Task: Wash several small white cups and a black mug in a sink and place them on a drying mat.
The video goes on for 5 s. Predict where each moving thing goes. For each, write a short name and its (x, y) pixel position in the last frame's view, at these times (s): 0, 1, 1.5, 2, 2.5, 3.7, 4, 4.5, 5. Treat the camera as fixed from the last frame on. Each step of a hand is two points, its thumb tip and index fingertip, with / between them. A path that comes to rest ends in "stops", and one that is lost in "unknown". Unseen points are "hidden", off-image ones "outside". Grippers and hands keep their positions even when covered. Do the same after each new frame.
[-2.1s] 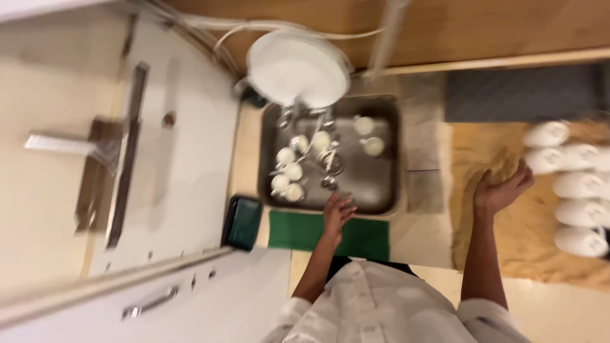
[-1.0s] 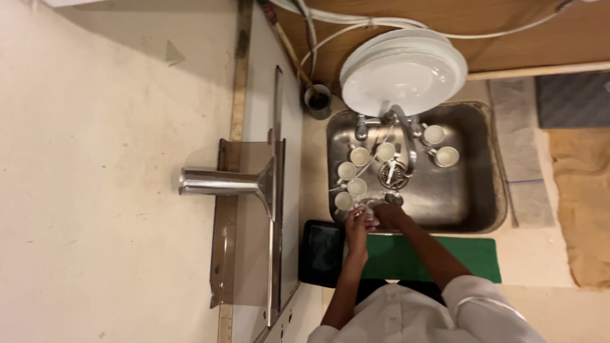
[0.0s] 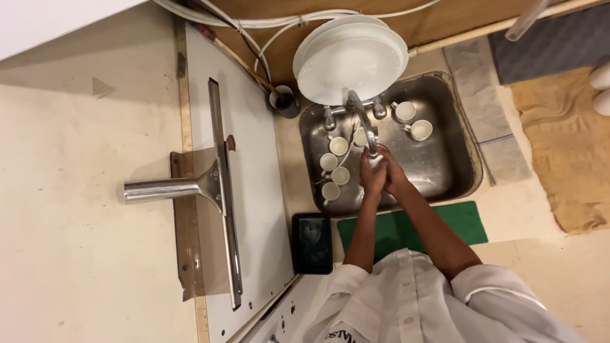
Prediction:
small white cup: (376, 160) (374, 170) (370, 170) (371, 164) (364, 169) stops
left hand: (385, 160)/(366, 147) (360, 162)/(362, 164) (361, 166)/(354, 157) (354, 160)/(357, 155) (345, 164)/(356, 164) (357, 162)/(361, 163) (358, 164)/(362, 163) (361, 172)/(357, 161) (359, 168)/(367, 173)
right hand: (381, 148)/(373, 146) (374, 160)/(368, 163) (371, 159)/(366, 164) (375, 152)/(373, 158) (370, 161)/(368, 163) (372, 174)/(363, 164) (373, 177)/(366, 170) (369, 170)/(364, 157) (367, 164)/(362, 151)

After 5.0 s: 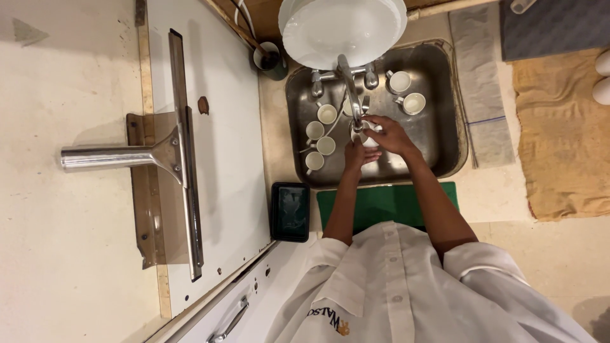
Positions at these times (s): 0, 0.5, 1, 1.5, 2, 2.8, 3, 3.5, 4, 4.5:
small white cup: (366, 135) (370, 140) (365, 131) (367, 127) (358, 128) (343, 123) (344, 126) (355, 135) (369, 129) (359, 133)
left hand: (358, 135)/(366, 141) (360, 123)/(365, 120) (355, 122)/(360, 115) (346, 117)/(364, 120) (338, 127)/(357, 125) (342, 120)/(333, 123) (336, 123)/(333, 126) (343, 125)/(353, 123) (363, 118)/(369, 119) (369, 142)/(358, 126)
right hand: (365, 131)/(362, 116) (373, 120)/(373, 125) (376, 122)/(373, 123) (377, 132)/(372, 134) (368, 127)/(364, 120) (358, 128)/(358, 118) (360, 124)/(356, 120) (363, 120)/(358, 116) (382, 115)/(379, 115) (365, 128)/(361, 126)

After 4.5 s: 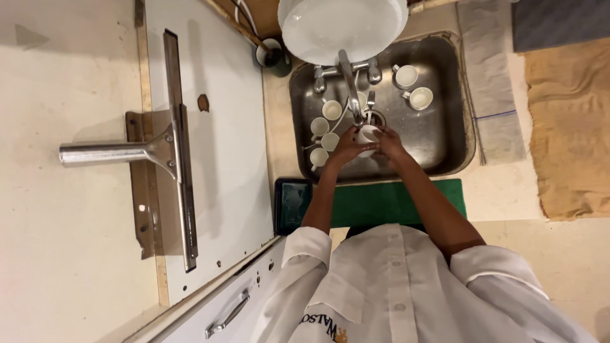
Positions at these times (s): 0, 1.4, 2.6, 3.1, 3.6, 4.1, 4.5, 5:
left hand: (377, 144)/(367, 128) (378, 137)/(352, 127) (358, 136)/(357, 132) (354, 128)/(357, 123) (353, 127)/(355, 129) (351, 128)/(356, 131) (351, 131)/(356, 130) (358, 136)/(358, 136)
right hand: (373, 131)/(370, 129) (363, 146)/(368, 120) (367, 136)/(378, 126) (378, 125)/(374, 128) (373, 129)/(374, 128) stops

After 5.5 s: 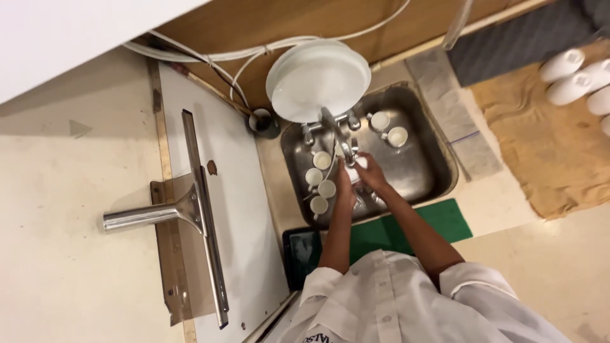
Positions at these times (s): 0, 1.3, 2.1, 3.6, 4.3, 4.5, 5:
left hand: (342, 159)/(353, 160) (346, 171)/(351, 169) (361, 182)/(361, 170) (347, 163)/(357, 166) (364, 168)/(368, 166) stops
right hand: (356, 163)/(358, 152) (353, 171)/(356, 158) (357, 168)/(362, 157) (356, 160)/(352, 165) (368, 153)/(371, 155) (366, 150)/(364, 164) (364, 157)/(363, 156)

